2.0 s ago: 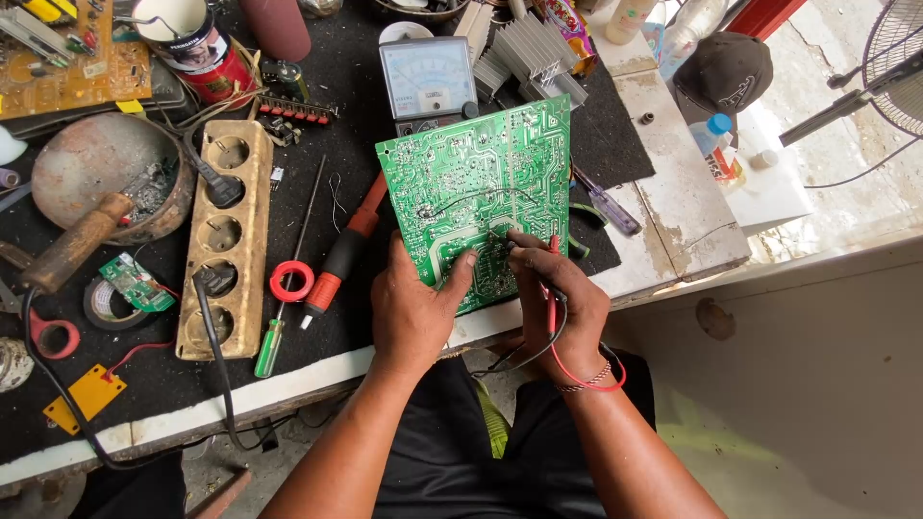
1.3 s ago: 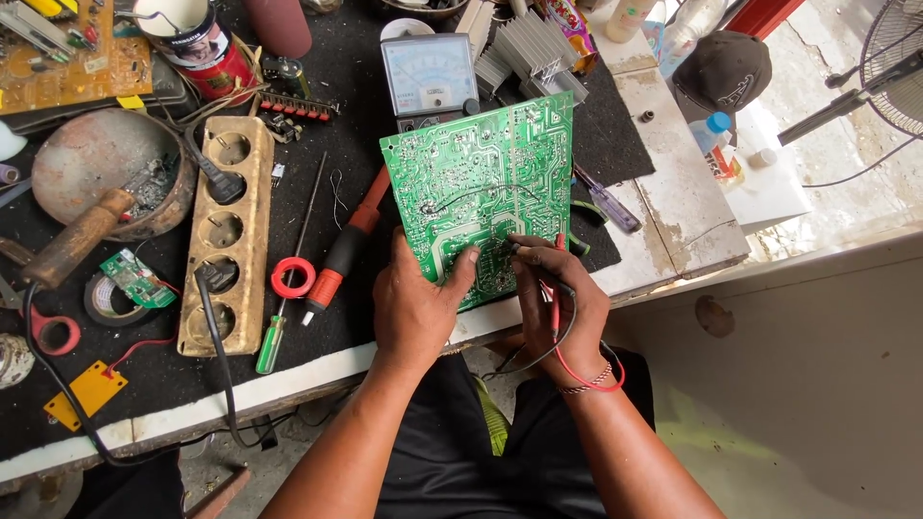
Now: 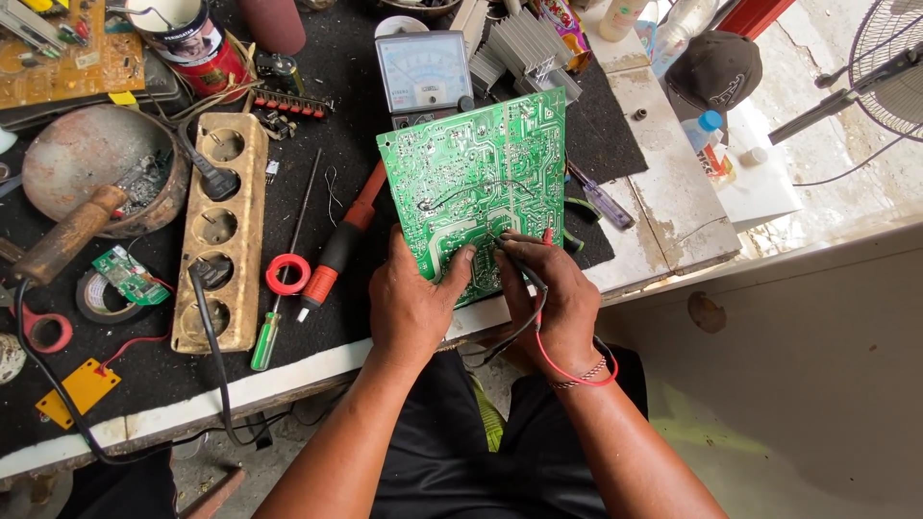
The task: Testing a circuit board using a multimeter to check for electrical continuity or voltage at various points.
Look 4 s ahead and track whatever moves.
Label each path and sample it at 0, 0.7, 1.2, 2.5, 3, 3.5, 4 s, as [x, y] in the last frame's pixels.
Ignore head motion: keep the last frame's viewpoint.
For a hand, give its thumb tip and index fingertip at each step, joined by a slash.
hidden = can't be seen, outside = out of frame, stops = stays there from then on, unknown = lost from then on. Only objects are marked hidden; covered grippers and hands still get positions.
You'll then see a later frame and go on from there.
red multimeter probe: [545, 267] [577, 308] [571, 310] [535, 285] [527, 271] [529, 285] [530, 282]
black multimeter probe: [525, 271] [556, 294] [549, 300] [519, 286] stops
left hand: [471, 247]/[425, 240] [453, 244]/[406, 229] [455, 239]/[399, 209] [455, 235]/[407, 206] [453, 238]/[405, 207] [459, 239]/[409, 205] [460, 237]/[413, 206]
right hand: [499, 257]/[508, 246] [531, 291]/[540, 280] [526, 296]/[533, 285] [503, 277]/[493, 270] [494, 270]/[482, 260] [501, 279]/[493, 266] [500, 276]/[497, 263]

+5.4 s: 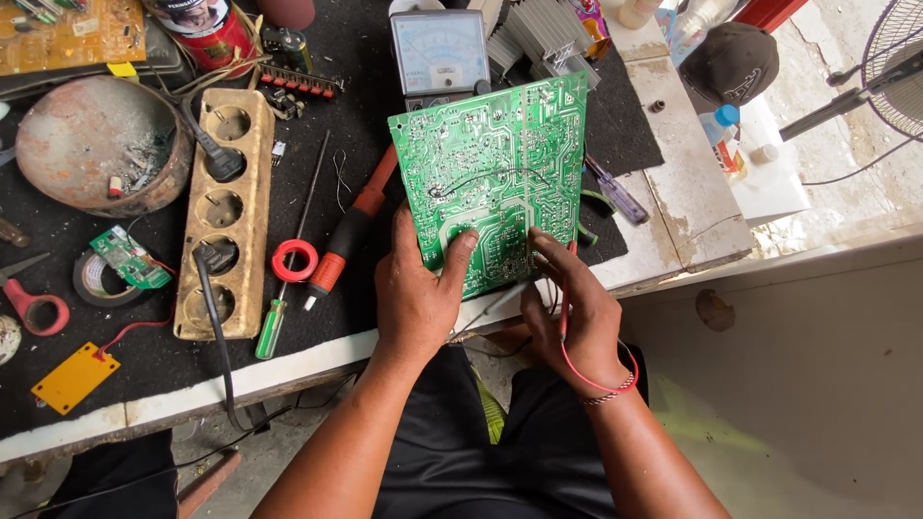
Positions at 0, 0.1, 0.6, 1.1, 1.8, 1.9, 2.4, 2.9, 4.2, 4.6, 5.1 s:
large green circuit board: [492, 183] [492, 183] [486, 184] [482, 187] [476, 192] [480, 192] [477, 191] [481, 192] [479, 185] [479, 185] [472, 180]
red multimeter probe: [567, 285] [564, 288] [621, 281] [592, 306] [557, 317] [557, 319] [560, 321] [555, 327] [537, 331] [518, 319] [519, 315]
black multimeter probe: [508, 297] [513, 301] [587, 310] [584, 276] [547, 292] [547, 294] [548, 293] [545, 299] [523, 309] [508, 324] [506, 325]
left hand: [475, 228]/[427, 197] [474, 227]/[429, 197] [467, 229]/[428, 197] [459, 225]/[415, 177] [391, 282]/[403, 255] [398, 291]/[409, 276] [404, 303]/[425, 249] [408, 303]/[426, 250] [477, 279]/[484, 259] [476, 279]/[485, 265] [476, 278]/[480, 277]
right hand: [528, 286]/[539, 243] [530, 285]/[529, 261] [596, 256]/[597, 240] [551, 271]/[558, 260] [517, 279]/[520, 267] [516, 280]/[520, 267] [512, 282]/[526, 276] [512, 286]/[519, 275] [494, 304]/[498, 296] [486, 306]/[485, 299] [485, 311]/[482, 295]

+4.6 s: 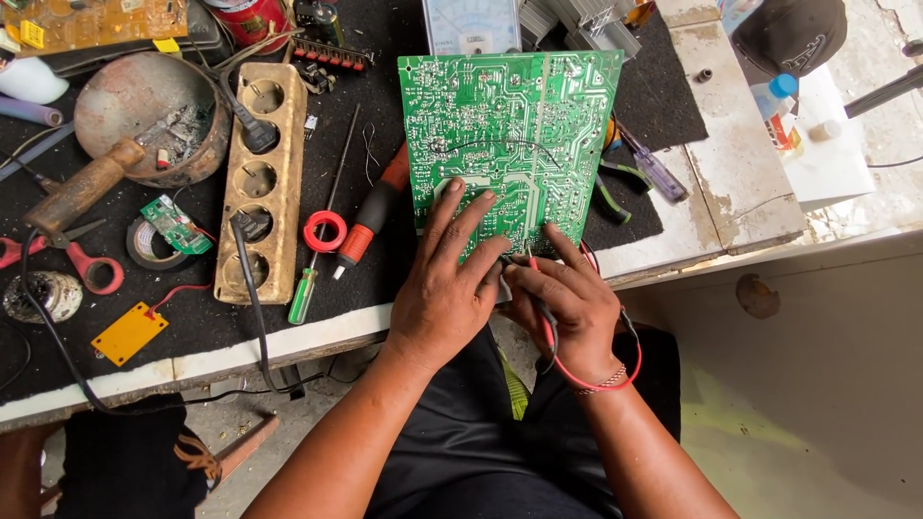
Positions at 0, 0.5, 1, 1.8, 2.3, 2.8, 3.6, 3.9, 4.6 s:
large green circuit board: [505, 157] [498, 153] [478, 146] [513, 142] [527, 138] [512, 200] [498, 204] [498, 201] [493, 193]
red multimeter probe: [541, 296] [542, 291] [602, 269] [593, 210] [615, 215] [613, 237] [608, 230] [631, 229] [574, 255]
black multimeter probe: [531, 300] [528, 301] [491, 273] [489, 276] [490, 254] [461, 303] [455, 318] [455, 316] [447, 273]
left hand: [499, 254]/[508, 240] [500, 253]/[504, 252] [492, 254]/[495, 239] [488, 254]/[488, 248] [490, 244]/[485, 235] [493, 288]/[489, 278] [485, 292]/[479, 283] [488, 286]/[483, 279] [483, 254]/[480, 235]
right hand: [509, 281]/[508, 274] [507, 286]/[505, 269] [565, 234]/[556, 204] [558, 181]/[593, 152] [571, 187]/[610, 172] [565, 218]/[597, 186] [550, 216]/[582, 161] [595, 208]/[628, 151] [534, 241]/[539, 239]

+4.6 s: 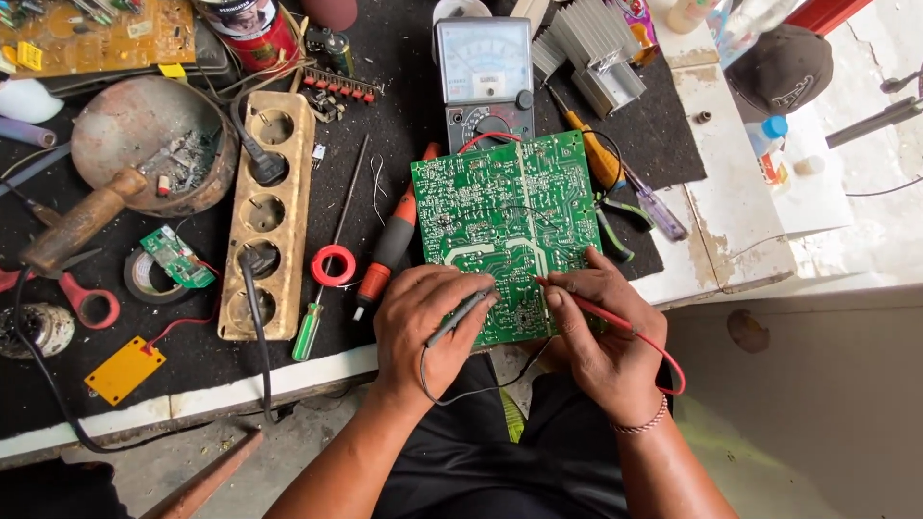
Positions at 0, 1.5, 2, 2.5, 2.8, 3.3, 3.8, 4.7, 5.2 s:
large green circuit board: [508, 239] [509, 217] stops
red multimeter probe: [588, 307] [587, 289] [586, 298] [582, 299] [580, 300] [581, 298] [580, 298] [567, 307] [582, 292]
black multimeter probe: [459, 316] [472, 334] stops
left hand: [494, 298]/[492, 279] [511, 324]/[516, 316] stops
right hand: [549, 291]/[553, 288] [567, 288]/[561, 272] [560, 295]/[558, 289] [555, 293]/[552, 291] [552, 294]/[548, 291] [555, 293]/[549, 289] [553, 293]/[548, 292] [541, 309]/[539, 309] [558, 291]/[551, 295]

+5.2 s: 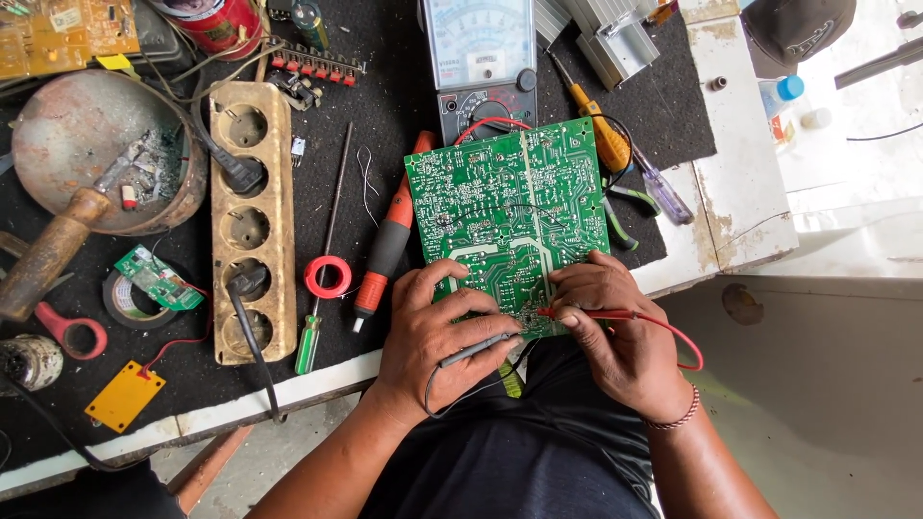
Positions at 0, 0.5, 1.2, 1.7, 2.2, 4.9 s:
red multimeter probe: [588, 313] [584, 313] [584, 314] [584, 312] [585, 312] [845, 456]
black multimeter probe: [475, 349] [476, 349] [476, 348] [476, 348] [475, 348] [453, 342]
left hand: [513, 330]/[517, 329] [513, 331]/[517, 330] [512, 329]/[516, 328] [512, 330]/[516, 329] [515, 331]/[517, 327] [498, 319]/[491, 309]
right hand: [564, 312]/[556, 313] [559, 311]/[553, 312] [557, 310]/[552, 311] [558, 308]/[554, 307] [558, 309]/[552, 310] [795, 432]/[685, 418]

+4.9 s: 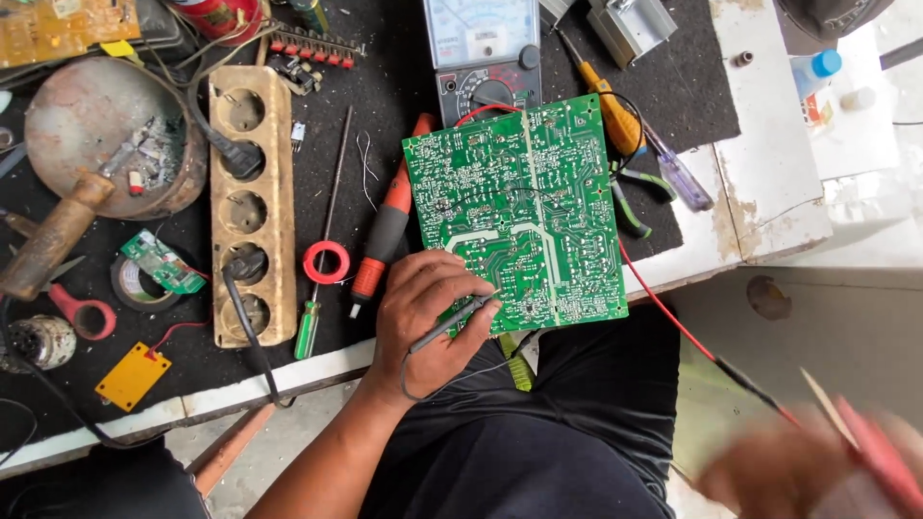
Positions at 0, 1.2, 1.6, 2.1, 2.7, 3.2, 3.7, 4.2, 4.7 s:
red multimeter probe: [874, 450] [641, 281] [641, 280] [637, 280] [634, 280] [688, 301] [527, 370] [517, 365] [521, 364]
black multimeter probe: [448, 323] [407, 378] [402, 379] [406, 371] [415, 372] stops
left hand: [495, 300]/[489, 290] [450, 353]/[444, 333] [440, 353]/[438, 338] [446, 346]/[442, 339] [453, 340]/[447, 340] stops
right hand: [816, 422]/[697, 407] [601, 291]/[613, 261] [602, 292]/[613, 262] [602, 292]/[612, 265] [602, 290]/[611, 267] [659, 290]/[678, 246] [505, 372]/[498, 352] [499, 368]/[489, 346] [499, 368]/[490, 348]

